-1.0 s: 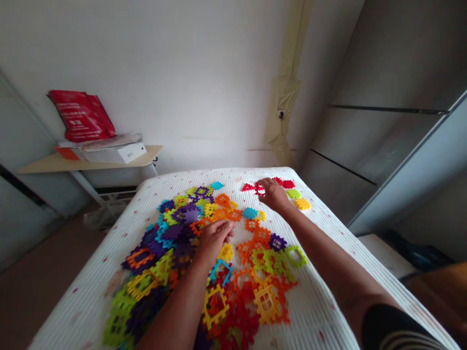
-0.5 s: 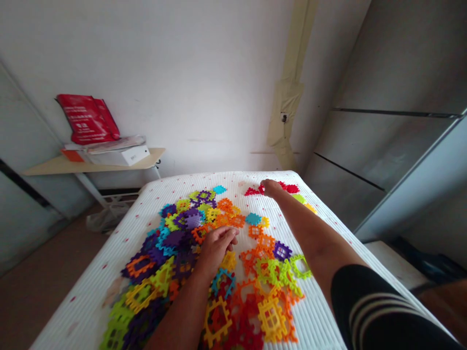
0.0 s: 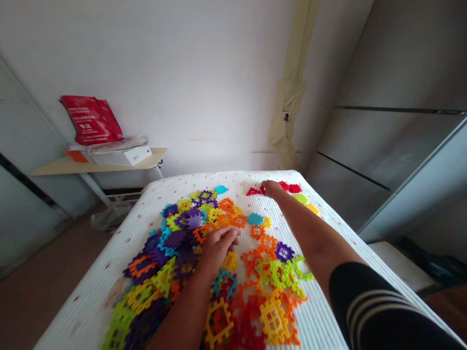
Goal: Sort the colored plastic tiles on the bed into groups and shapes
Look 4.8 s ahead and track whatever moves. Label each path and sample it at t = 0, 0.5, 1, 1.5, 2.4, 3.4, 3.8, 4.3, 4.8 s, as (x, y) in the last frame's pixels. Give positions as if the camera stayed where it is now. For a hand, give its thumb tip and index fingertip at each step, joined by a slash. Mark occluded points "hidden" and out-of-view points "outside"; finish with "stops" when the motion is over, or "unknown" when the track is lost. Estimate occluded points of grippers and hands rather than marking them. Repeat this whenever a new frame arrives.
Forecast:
red square frame tile: hidden hidden (241, 304) (246, 232) (250, 226) (261, 196) (264, 189) stops
left hand: (238, 231)/(241, 235) (235, 230)/(237, 234) (234, 229)/(235, 233) (239, 232)/(239, 236) (239, 231)/(238, 236) (236, 229)/(237, 235) (237, 230)/(237, 235) (228, 226)/(228, 230) (226, 225)/(226, 229)

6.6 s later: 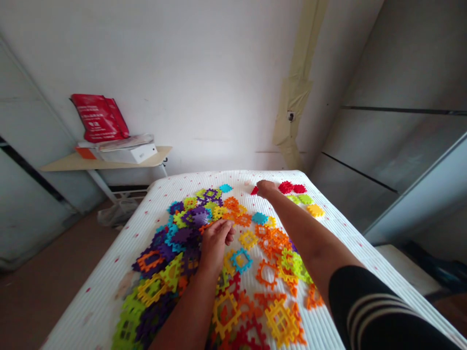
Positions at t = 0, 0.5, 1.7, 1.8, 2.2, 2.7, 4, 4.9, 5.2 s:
pile of multicolored plastic tiles: (217, 270) (217, 270) (220, 276) (219, 279) (222, 282) (222, 282) (207, 280) (201, 265) (205, 256)
left hand: (232, 222)/(233, 227) (233, 223)/(233, 227) (235, 203)/(235, 205) (233, 199)/(233, 200) (230, 185)/(230, 185) (171, 147)/(183, 148) outside (223, 261)/(218, 236) (214, 249)/(206, 234)

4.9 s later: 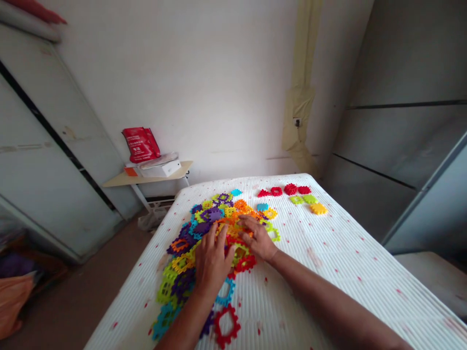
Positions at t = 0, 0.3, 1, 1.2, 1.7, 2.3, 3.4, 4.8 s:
solid purple square tile: (212, 214) (212, 214) (216, 213) (217, 213) (237, 217) (246, 229) (326, 221) (325, 222)
left hand: (230, 245)/(225, 226) (223, 237)/(218, 227) (214, 214)/(211, 210) (214, 216)/(214, 213) (229, 214)/(229, 209) (239, 227)/(236, 220) (241, 230)/(242, 226) (241, 230)/(243, 227)
right hand: (241, 234)/(236, 225) (245, 233)/(238, 221) (271, 216)/(268, 214) (271, 217)/(267, 215) (270, 217)/(266, 216) (246, 240)/(244, 222) (325, 226)/(331, 220) (263, 211)/(259, 205)

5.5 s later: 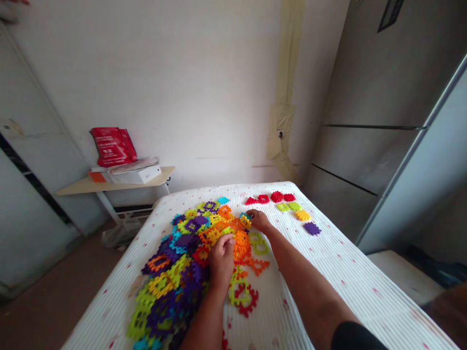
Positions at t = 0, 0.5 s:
solid turquoise tile: (248, 216) (257, 220)
right hand: (247, 221)/(245, 214) (261, 229)/(257, 215)

